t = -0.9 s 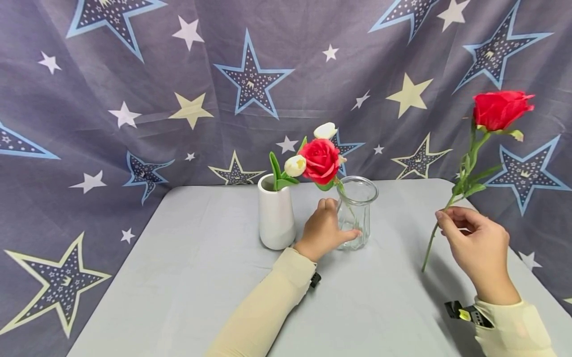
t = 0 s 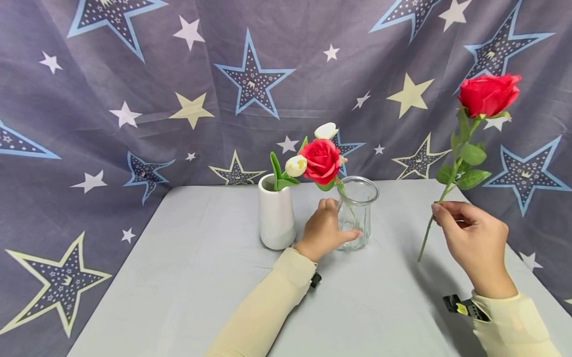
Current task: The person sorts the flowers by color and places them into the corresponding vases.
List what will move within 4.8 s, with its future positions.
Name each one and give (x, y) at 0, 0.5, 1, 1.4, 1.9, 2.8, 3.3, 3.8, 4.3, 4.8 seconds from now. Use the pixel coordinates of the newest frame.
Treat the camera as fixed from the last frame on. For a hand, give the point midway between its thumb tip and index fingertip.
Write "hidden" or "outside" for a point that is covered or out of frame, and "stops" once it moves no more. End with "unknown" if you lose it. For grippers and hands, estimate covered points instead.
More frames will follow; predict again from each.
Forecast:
red rose with leafy stem: (457, 167) (458, 155) (456, 149) (456, 143) (469, 143) (509, 151) (520, 154) (517, 160) (530, 164) (509, 166)
right hand: (427, 205) (426, 196) (423, 188) (420, 183) (425, 180) (446, 175) (453, 176) (448, 178) (453, 177) (435, 181)

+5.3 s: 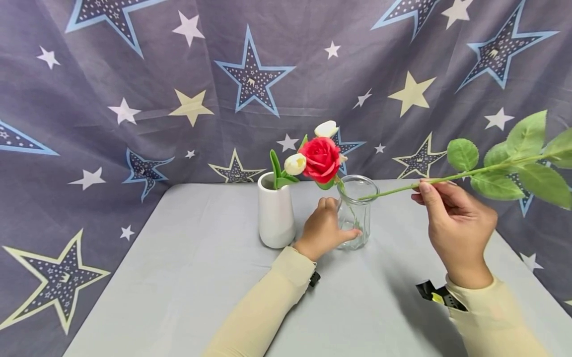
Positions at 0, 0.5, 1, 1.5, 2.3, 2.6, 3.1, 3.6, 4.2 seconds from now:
red rose with leafy stem: (484, 171) (464, 176) (446, 181) (422, 171) (408, 179) (403, 178) stops
right hand: (414, 185) (396, 190) (384, 194) (368, 193) (358, 198) stops

